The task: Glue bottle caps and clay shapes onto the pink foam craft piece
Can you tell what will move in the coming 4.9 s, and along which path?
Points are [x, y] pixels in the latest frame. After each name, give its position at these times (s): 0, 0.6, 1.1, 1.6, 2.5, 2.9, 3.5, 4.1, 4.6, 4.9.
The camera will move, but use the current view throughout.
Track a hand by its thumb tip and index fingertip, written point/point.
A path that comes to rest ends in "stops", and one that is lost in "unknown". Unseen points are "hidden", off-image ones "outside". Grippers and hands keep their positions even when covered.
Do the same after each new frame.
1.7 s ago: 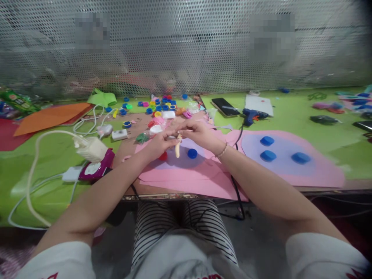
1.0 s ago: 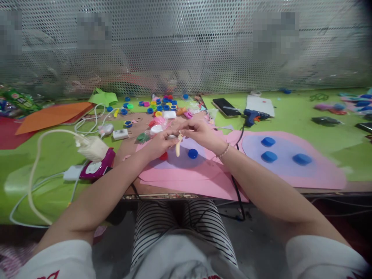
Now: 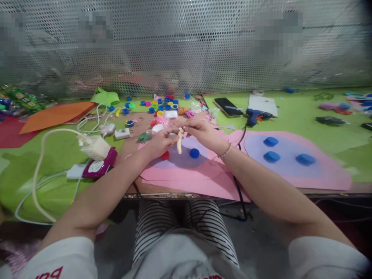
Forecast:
right hand: [183, 128]/[178, 129] [183, 131]/[177, 131] [185, 132]/[180, 129] [185, 127]/[179, 121] [182, 127]/[178, 122] [182, 127]/[177, 122] [184, 124]/[178, 125] [183, 128]/[181, 131] stops

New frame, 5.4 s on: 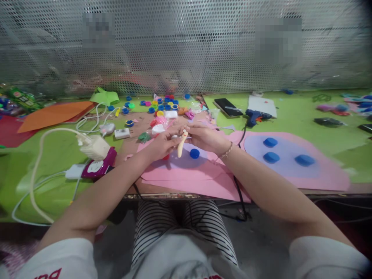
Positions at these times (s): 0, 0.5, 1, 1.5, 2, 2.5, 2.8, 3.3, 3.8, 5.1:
cream clay strip: [181, 146] [176, 133] [184, 127] [181, 131] [182, 129] [180, 133] [180, 132] [181, 133] [184, 131] hidden
small white clay lump: hidden [171, 131] [177, 128] [175, 132] [172, 135] [173, 133] [173, 132] [174, 133] [168, 131] [178, 136]
left hand: [186, 139]/[187, 136] [178, 130]/[175, 126] [174, 133]/[174, 129] [180, 133]/[176, 129] [176, 133]/[175, 130] [180, 132]/[172, 135] [178, 127]/[174, 135] [180, 132]/[177, 135] [174, 134]/[173, 131] [180, 137]/[180, 136]
right hand: [184, 127]/[182, 131] [177, 140]/[174, 130] [182, 135]/[182, 130] [180, 138]/[177, 131] [182, 137]/[178, 129] [181, 140]/[176, 134] [181, 138]/[176, 132] [182, 139]/[176, 133] [188, 136]/[184, 129] [181, 137]/[179, 139]

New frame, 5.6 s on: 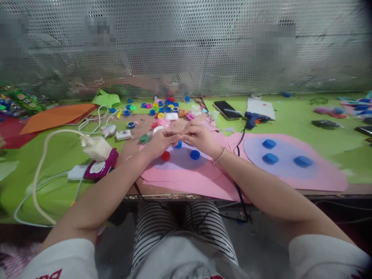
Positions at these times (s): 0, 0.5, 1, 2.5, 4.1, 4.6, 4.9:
small white clay lump: [178, 136] [169, 133] [161, 131] [178, 134] [169, 133] stops
left hand: [183, 137]/[183, 137] [184, 140]/[181, 140] [158, 117]/[157, 129] [181, 135]/[179, 139] [171, 133]/[172, 130] [170, 130]/[171, 129] [170, 129]/[171, 129]
right hand: [179, 136]/[180, 138] [195, 117]/[194, 119] [187, 128]/[189, 127] [180, 136]/[177, 133] [186, 129]/[189, 129] [185, 133]/[187, 130] [185, 132]/[182, 128]

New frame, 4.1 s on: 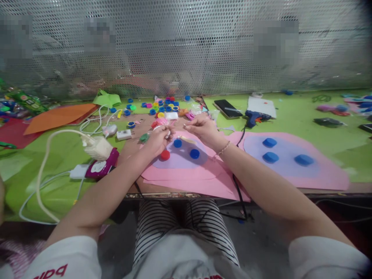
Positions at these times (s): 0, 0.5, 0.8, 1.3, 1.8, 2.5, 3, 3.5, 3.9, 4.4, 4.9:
small white clay lump: [168, 133] [166, 134] [166, 133] [167, 133] [167, 133] [173, 134] [175, 133] stops
left hand: [171, 133]/[172, 129] [169, 130]/[171, 129] [169, 129]/[170, 129] [170, 128]/[171, 129] [172, 128]/[171, 130] [177, 137]/[178, 130] [180, 136]/[182, 130] [180, 136]/[181, 131] stops
right hand: [185, 128]/[188, 128] [184, 133]/[186, 129] [184, 132]/[181, 127] [185, 128]/[184, 126] [186, 126]/[186, 123] [179, 134]/[178, 132] [182, 129]/[179, 129] [181, 129]/[183, 132] [183, 130]/[183, 131] [185, 124]/[187, 129] [186, 123]/[189, 127]

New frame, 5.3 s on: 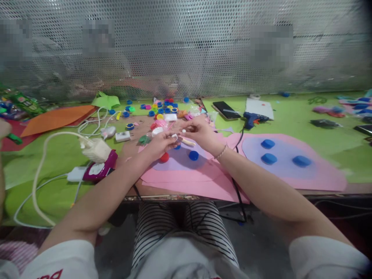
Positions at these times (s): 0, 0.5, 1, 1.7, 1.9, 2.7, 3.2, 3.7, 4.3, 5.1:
small white clay lump: [174, 136] [169, 131] [177, 135] hidden hidden [168, 136] [168, 135] [165, 135] stops
left hand: [178, 139]/[180, 134] [172, 132]/[172, 130] [178, 135]/[178, 134] [179, 137]/[179, 140] [177, 138]/[178, 140] [170, 132]/[167, 134] [171, 130]/[167, 133] [169, 134]/[169, 129] stops
right hand: [181, 135]/[182, 129] [187, 123]/[184, 121] [180, 135]/[176, 130] [179, 138]/[173, 135] [179, 138]/[173, 135] [187, 126]/[185, 124] [186, 127]/[186, 126] [182, 131]/[183, 130] [184, 130]/[186, 129] [185, 126]/[187, 130]

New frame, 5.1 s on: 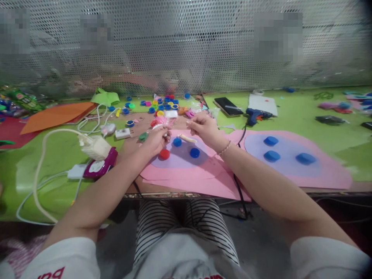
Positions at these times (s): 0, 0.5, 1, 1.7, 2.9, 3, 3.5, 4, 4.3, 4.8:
right hand: [186, 123]/[188, 127] [186, 123]/[185, 125] [186, 124]/[183, 123] [183, 131]/[182, 129] [185, 122]/[190, 128] [185, 121]/[188, 127] [186, 124]/[188, 128] [185, 127]/[188, 127] stops

